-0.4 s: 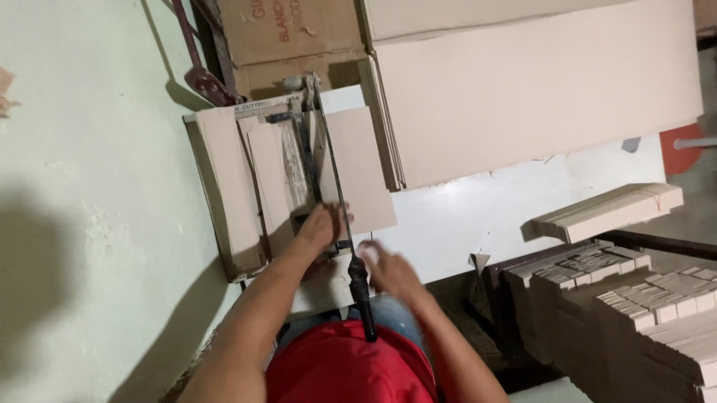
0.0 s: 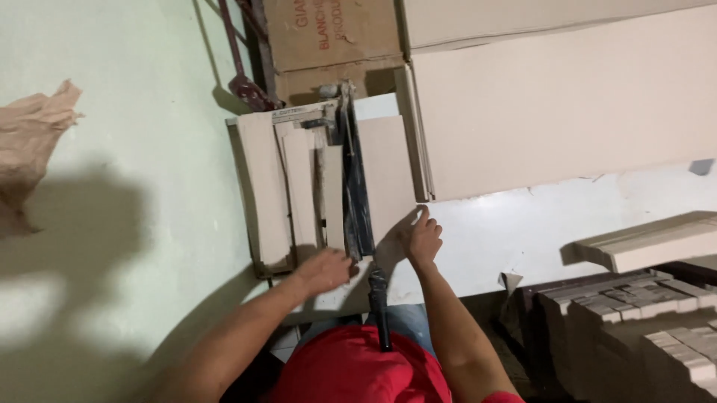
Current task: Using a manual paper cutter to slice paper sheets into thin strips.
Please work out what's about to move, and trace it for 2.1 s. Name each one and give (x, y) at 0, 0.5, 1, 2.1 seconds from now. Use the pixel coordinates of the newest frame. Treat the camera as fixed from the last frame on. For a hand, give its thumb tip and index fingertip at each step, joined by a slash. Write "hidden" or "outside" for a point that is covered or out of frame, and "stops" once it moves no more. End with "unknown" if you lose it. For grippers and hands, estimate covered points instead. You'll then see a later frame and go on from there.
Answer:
beige cardboard sheet: (388, 185) (390, 200) (371, 179) (372, 182)
narrow cardboard strip: (333, 198) (295, 193) stops
left hand: (324, 257)/(331, 251) (320, 254)/(321, 247) (361, 229)/(348, 186) (363, 248)/(358, 250)
right hand: (401, 235)/(425, 211) (414, 242)/(412, 235) (399, 221)/(400, 215) (374, 271)/(381, 252)

